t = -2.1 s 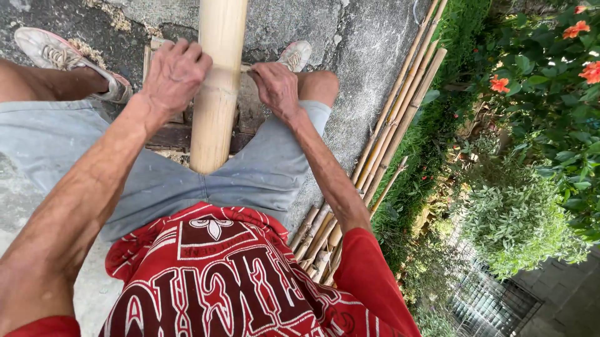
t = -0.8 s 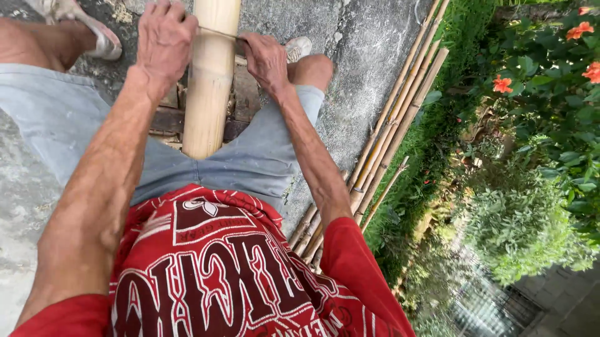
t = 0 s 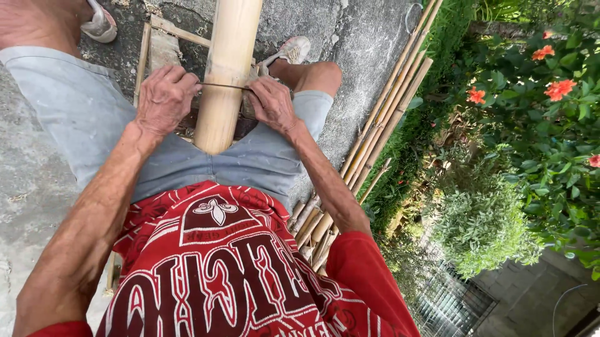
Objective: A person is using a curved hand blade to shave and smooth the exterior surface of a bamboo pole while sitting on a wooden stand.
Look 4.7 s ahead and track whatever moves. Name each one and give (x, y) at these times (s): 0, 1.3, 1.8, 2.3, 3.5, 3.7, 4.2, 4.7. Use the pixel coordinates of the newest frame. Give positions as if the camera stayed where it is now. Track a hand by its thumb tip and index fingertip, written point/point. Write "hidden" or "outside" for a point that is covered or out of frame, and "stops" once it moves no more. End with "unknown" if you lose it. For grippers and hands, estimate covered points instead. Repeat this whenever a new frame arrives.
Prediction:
curved hand blade: (223, 86) hidden hidden hidden (218, 91) (219, 74) (231, 5) outside

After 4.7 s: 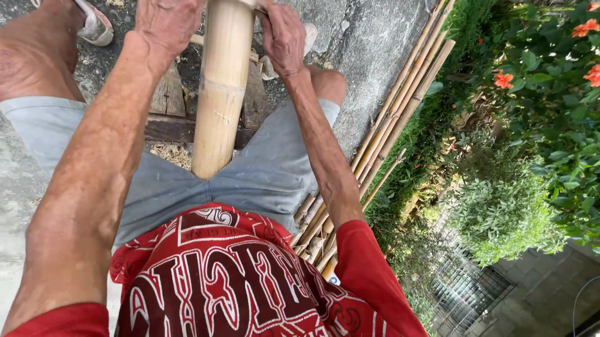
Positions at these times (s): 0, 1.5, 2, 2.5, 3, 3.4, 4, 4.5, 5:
curved hand blade: (249, 4) (229, 85) (226, 100) (271, 61) (214, 90) (216, 111) (236, 32) (224, 60) (218, 121)
right hand: (262, 14)/(261, 4) (258, 95)/(256, 92) (253, 119)/(249, 117) (281, 89)/(281, 94) (256, 108)/(261, 104) (232, 116)/(241, 115) (248, 38)/(261, 42) (250, 59)/(255, 66) (238, 126)/(244, 126)

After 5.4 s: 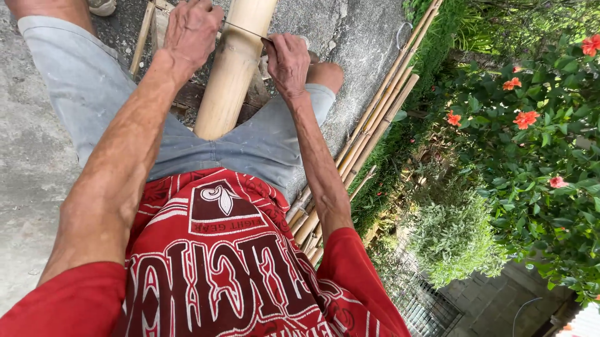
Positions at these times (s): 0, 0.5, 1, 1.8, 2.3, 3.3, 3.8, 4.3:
curved hand blade: (244, 30) (240, 61) (268, 9) (257, 29) (250, 43) (337, 6) outside outside
thick pale bamboo pole: (233, 68) (233, 68) (233, 68) (233, 68) (233, 68) (250, 56) (235, 63) (235, 63)
left hand: (204, 26)/(210, 23) (203, 57)/(206, 54) outside outside/(231, 0) (231, 65)/(232, 39) (273, 76)/(253, 28) (265, 19)/outside unknown
right hand: (265, 42)/(271, 41) (262, 75)/(265, 69) (278, 18)/(279, 7) (280, 19)/(279, 10) (280, 65)/(276, 55) (331, 23)/(327, 27) outside outside

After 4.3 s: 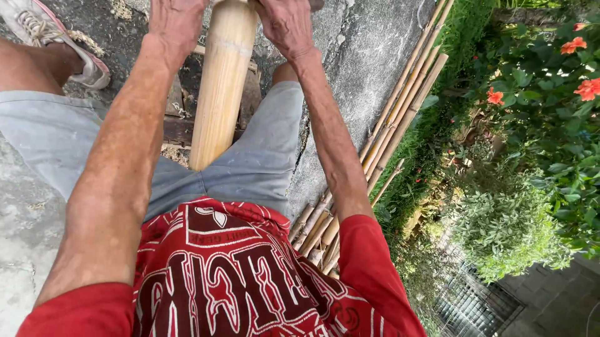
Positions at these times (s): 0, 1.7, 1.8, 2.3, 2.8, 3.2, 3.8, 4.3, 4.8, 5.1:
curved hand blade: (239, 2) (230, 27) (228, 54) (231, 28) (228, 66) (236, 31) (236, 37) (217, 91) (306, 45) (287, 52)
thick pale bamboo pole: (222, 82) (222, 82) (222, 82) (222, 82) (222, 82) (222, 82) (222, 82) (222, 82) (222, 82) (210, 98)
right hand: (255, 5)/outside (252, 42)/(252, 40) (253, 57)/(252, 54) (251, 44)/(251, 41) (248, 73)/(250, 69) (257, 46)/(260, 41) (257, 50)/(259, 45) (239, 93)/(241, 89) (295, 74)/(285, 80) (284, 81)/(277, 85)

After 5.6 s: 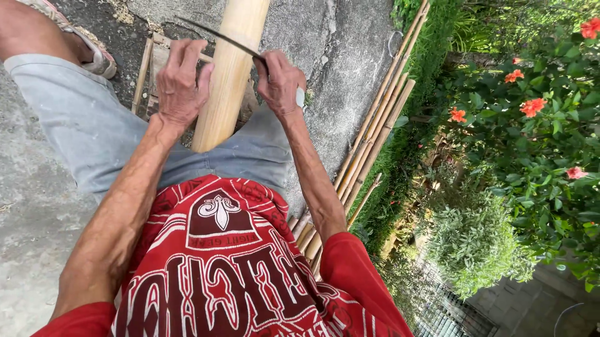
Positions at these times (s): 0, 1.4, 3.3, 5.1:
curved hand blade: (230, 40) (243, 63) hidden (236, 48)
left hand: (211, 68)/(204, 47) (228, 64)/(223, 60) unknown
right hand: (258, 59)/(263, 59) (253, 72)/(258, 66) (276, 29)/(278, 35) (251, 61)/(258, 63)

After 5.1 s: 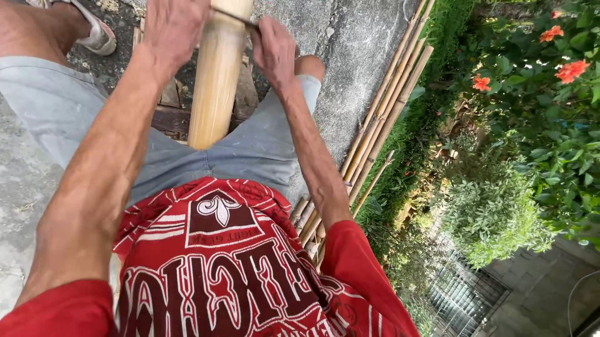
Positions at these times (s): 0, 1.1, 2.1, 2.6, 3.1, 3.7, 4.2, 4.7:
curved hand blade: (232, 16) (222, 66) (240, 14) outside outside (274, 0) outside outside
right hand: (250, 32)/(257, 34) (240, 69)/(245, 65) (253, 24)/(262, 26) outside outside (283, 14)/(289, 13) unknown

